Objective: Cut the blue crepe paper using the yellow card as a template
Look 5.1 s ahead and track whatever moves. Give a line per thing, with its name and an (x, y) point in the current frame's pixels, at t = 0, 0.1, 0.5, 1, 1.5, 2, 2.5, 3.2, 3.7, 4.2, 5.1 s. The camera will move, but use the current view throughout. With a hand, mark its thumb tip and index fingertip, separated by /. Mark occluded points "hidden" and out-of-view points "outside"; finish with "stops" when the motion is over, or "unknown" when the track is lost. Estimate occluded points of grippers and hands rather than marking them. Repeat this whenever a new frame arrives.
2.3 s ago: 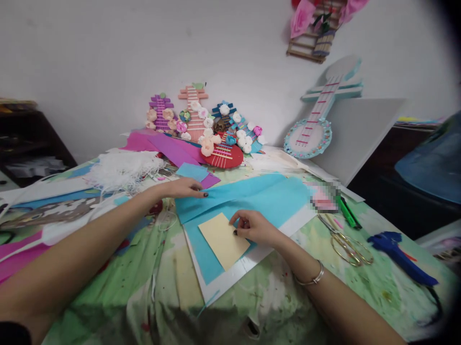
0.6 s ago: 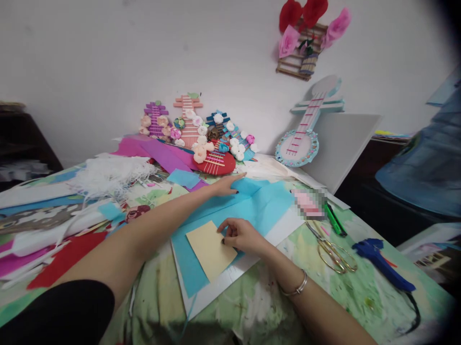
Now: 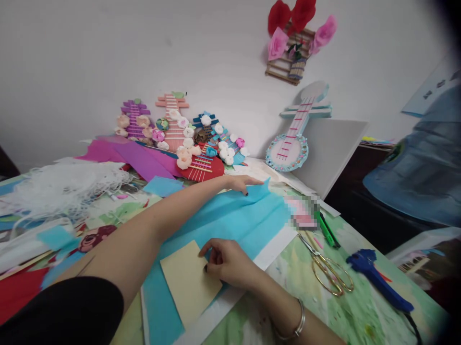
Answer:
blue crepe paper sheet: (227, 222) (228, 218) (225, 223) (229, 219) (229, 224) (227, 226) (220, 231) stops
yellow card: (190, 283) (192, 282) (199, 272) (205, 264) (195, 276) stops
left hand: (256, 193)/(261, 188) (255, 191)/(260, 185) (230, 192)/(231, 185) (185, 214)/(187, 207) (184, 215)/(186, 206) (180, 215)/(186, 206) (186, 249)/(182, 247) (185, 252)/(182, 248) stops
right hand: (209, 271)/(198, 260) (210, 271)/(198, 260) (217, 262)/(208, 253) (217, 261)/(213, 250) (207, 270)/(205, 263) (207, 273)/(203, 264) (209, 271)/(204, 264) (210, 271)/(204, 267) stops

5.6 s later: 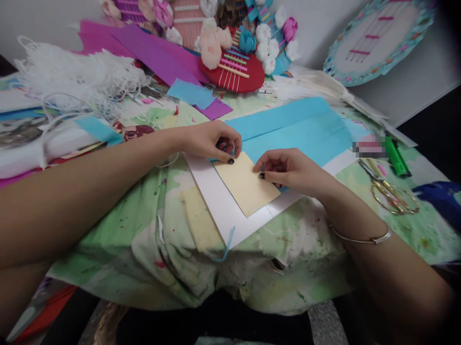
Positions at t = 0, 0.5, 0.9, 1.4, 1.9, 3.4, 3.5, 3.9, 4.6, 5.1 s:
left hand: (232, 161)/(235, 159) (232, 163)/(235, 159) (231, 181)/(237, 159) (232, 186)/(237, 159) (231, 187)/(237, 160) (230, 177)/(234, 160) (230, 177)/(234, 160) (230, 176)/(234, 160) (230, 177)/(235, 160) (231, 180)/(248, 176)

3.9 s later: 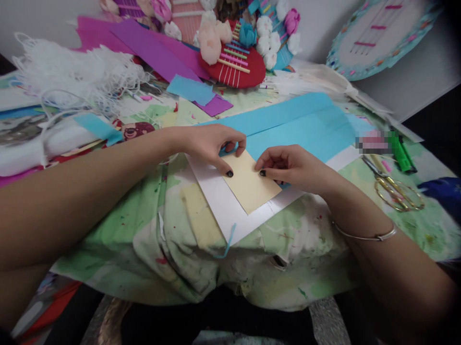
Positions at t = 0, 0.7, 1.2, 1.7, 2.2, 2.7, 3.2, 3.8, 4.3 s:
green utility knife: (401, 153) (401, 153) (401, 153) (401, 153) (401, 153) (402, 152) (436, 129) (349, 140) (322, 150)
left hand: (231, 173)/(235, 157) (230, 174)/(236, 157) (232, 177)/(249, 173) (233, 186)/(245, 184) (226, 190)/(250, 179) (226, 189)/(247, 186) (226, 191)/(247, 184) (229, 193)/(248, 184) (228, 195)/(249, 181)
right hand: (262, 175)/(259, 174) (266, 176)/(257, 173) (264, 176)/(258, 172) (265, 175)/(269, 174) (292, 188)/(280, 180) (410, 154)/(412, 157) (410, 148)/(432, 142) (351, 120)/(353, 148) (326, 156)/(316, 155)

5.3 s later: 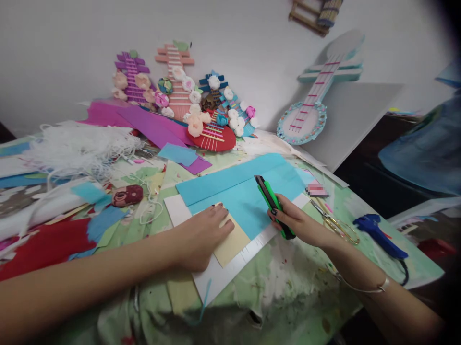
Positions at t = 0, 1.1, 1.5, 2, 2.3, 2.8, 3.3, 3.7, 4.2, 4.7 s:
green utility knife: (274, 206) (253, 179) (255, 186) (248, 189) (245, 188) (245, 191) (246, 195) (244, 195) (244, 197) (247, 201)
left hand: (206, 248)/(225, 230) (209, 248)/(228, 227) (227, 255)/(233, 225) (228, 265)/(233, 229) (230, 262)/(232, 229) (228, 264)/(233, 227) (233, 255)/(232, 226) (232, 255)/(233, 226) (231, 255)/(230, 226) (229, 260)/(232, 228)
right hand: (272, 209)/(270, 211) (243, 177)/(241, 173) (240, 196)/(234, 188) (232, 203)/(231, 199) (231, 204)/(229, 199) (232, 206)/(230, 201) (234, 206)/(231, 201) (234, 204)/(230, 201) (232, 205)/(229, 204) (232, 207)/(230, 206)

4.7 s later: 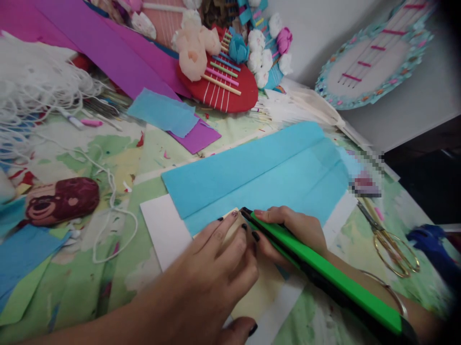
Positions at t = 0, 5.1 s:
yellow card: (256, 287) (248, 281)
green utility knife: (321, 268) (348, 320)
left hand: (254, 323)/(255, 257) (256, 316)/(258, 244)
right hand: (258, 225)/(254, 222) (280, 258)/(273, 248)

